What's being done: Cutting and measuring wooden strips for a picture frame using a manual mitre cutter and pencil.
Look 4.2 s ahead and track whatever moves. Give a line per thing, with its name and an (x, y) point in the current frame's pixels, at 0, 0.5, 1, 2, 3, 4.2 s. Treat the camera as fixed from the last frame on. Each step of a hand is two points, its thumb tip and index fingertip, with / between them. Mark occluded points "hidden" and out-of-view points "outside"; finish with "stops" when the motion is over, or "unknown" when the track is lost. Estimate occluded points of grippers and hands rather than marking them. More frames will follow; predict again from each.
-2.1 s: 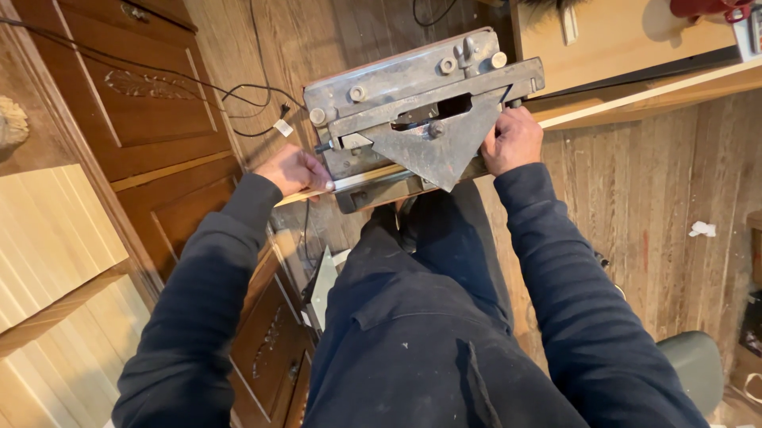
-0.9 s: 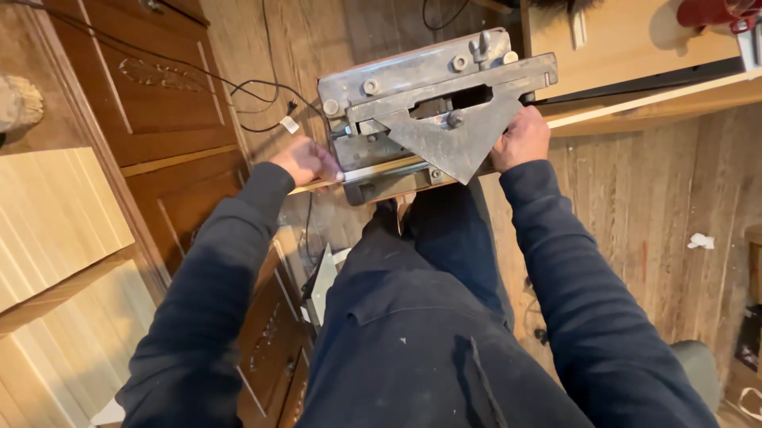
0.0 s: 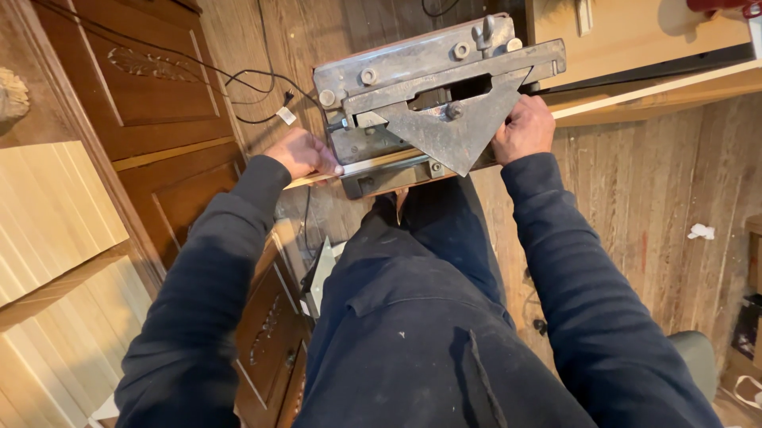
long thin wooden strip: (576, 109) (578, 108) (576, 109) (573, 104) (609, 94) (674, 75)
bunch of short wooden strips: (305, 181) (306, 180) (306, 180) (306, 177) (268, 169) (498, 193)
left hand: (335, 170)/(334, 170) (339, 171)/(334, 170) (338, 170)/(334, 169) (335, 169)/(333, 169) (262, 193)/(279, 187) (459, 208)/(469, 185)
right hand: (491, 107)/(496, 110) (492, 106)/(501, 114) (492, 104)/(502, 115) (495, 104)/(504, 120) (506, 101)/(513, 89) (511, 123)/(496, 106)

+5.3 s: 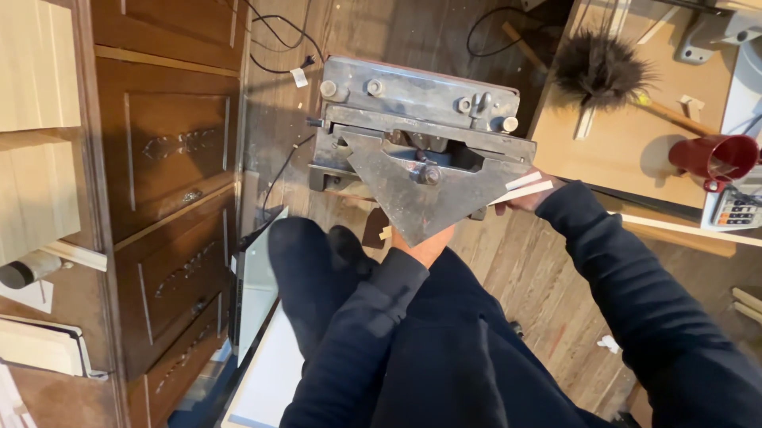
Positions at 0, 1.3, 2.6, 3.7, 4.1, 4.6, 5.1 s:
long thin wooden strip: (637, 220) (619, 315) (558, 326) (631, 322) (661, 256) (647, 224) (635, 222)
bunch of short wooden strips: (494, 197) (427, 291) (409, 297) (427, 278) (482, 282) (469, 214) (499, 196)
left hand: (451, 204)/(447, 188) (406, 289)/(408, 288) (391, 301)/(398, 297) (409, 275)/(417, 271) (444, 265)/(471, 241) (450, 210)/(453, 200) (452, 203)/(445, 187)
right hand: (493, 192)/(487, 193) (472, 262)/(471, 254) (441, 197)/(442, 174) (509, 291)/(501, 286) (542, 202)/(542, 223) (526, 200)/(528, 204) (518, 196)/(525, 204)

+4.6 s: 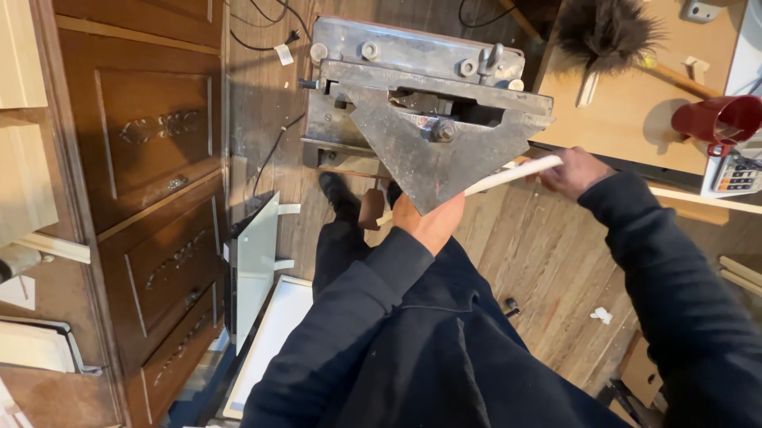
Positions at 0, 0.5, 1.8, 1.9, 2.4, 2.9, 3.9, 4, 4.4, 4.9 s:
long thin wooden strip: (661, 191) (648, 189) (634, 185) (634, 186) (635, 186) (635, 186) (643, 188) (641, 190) (639, 188) (638, 183)
bunch of short wooden strips: (479, 185) (507, 166) (526, 149) (526, 150) (523, 147) (482, 182) (488, 187) (485, 186) stops
left hand: (459, 182)/(461, 172) (459, 175)/(450, 160) (457, 174)/(451, 160) (458, 175)/(453, 161) (453, 174)/(450, 160) (451, 185)/(451, 176) (462, 187)/(464, 167) (463, 185)/(464, 168) stops
right hand: (534, 171)/(535, 176) (526, 167)/(532, 176) (510, 165)/(500, 160) (508, 165)/(497, 161) (506, 164)/(498, 161) (509, 164)/(503, 172) (495, 162)/(498, 168) (495, 161)/(497, 165) (500, 165)/(498, 165) (495, 163)/(505, 173)

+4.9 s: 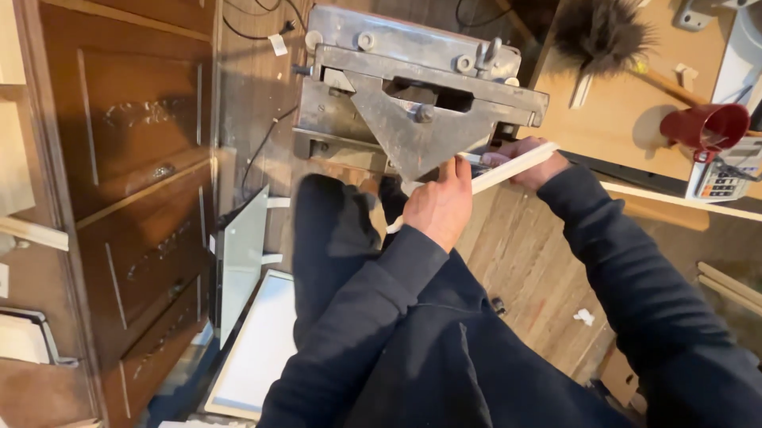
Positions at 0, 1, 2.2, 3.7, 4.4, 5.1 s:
long thin wooden strip: (625, 190) (647, 198) (611, 309) (535, 320) (521, 334) (455, 358)
bunch of short wooden strips: (479, 183) (480, 182) (340, 311) (279, 215) (314, 193) (297, 342)
left hand: (460, 190)/(456, 175) (460, 184)/(456, 168) (335, 288)/(341, 280) (310, 224)/(306, 212) (346, 239)/(335, 235) outside
right hand: (487, 166)/(497, 176) (488, 162)/(493, 171) (522, 256)/(533, 249) (488, 281)/(485, 286) (453, 277)/(453, 279) (469, 344)/(449, 343)

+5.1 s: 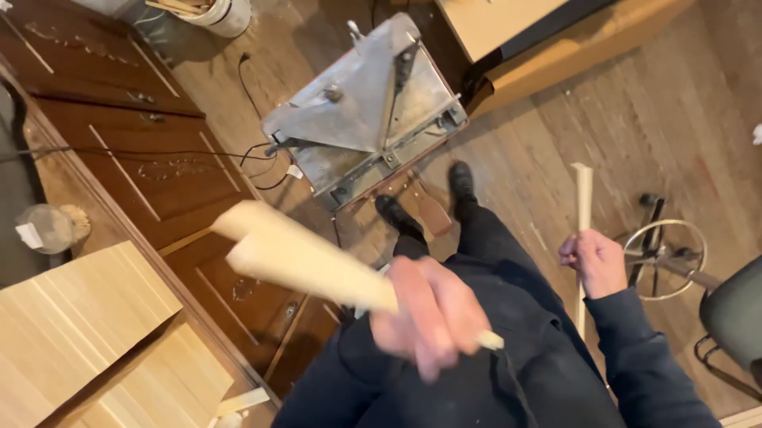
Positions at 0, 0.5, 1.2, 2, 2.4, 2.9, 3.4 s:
long thin wooden strip: (583, 256) (698, 254) outside outside outside outside outside
bunch of short wooden strips: (339, 273) (619, 224) outside outside outside outside outside
left hand: (432, 322)/(440, 325) outside outside outside outside outside outside
right hand: (583, 233)/(568, 249) (691, 239)/(674, 258) outside outside/(759, 245) outside outside outside

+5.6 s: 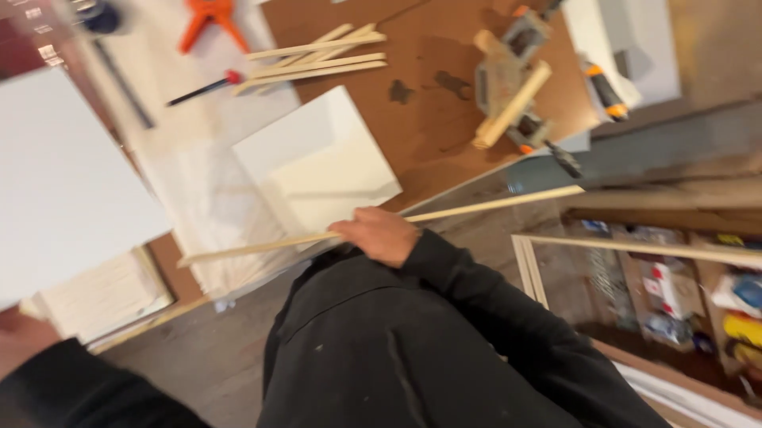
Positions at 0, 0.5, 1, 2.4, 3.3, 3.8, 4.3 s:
long thin wooden strip: (387, 224) (389, 203) (369, 172) (407, 180) (403, 186) (400, 186) (371, 196)
white rectangular board: hidden hidden (93, 230) (308, 123) (289, 153) (277, 159) (262, 173)
right hand: (346, 237)/(333, 227) (331, 225)/(318, 216) (332, 185)/(327, 175) (339, 170)/(332, 149) (321, 180)/(321, 168) (310, 191)/(339, 184) (201, 124)/(196, 115)

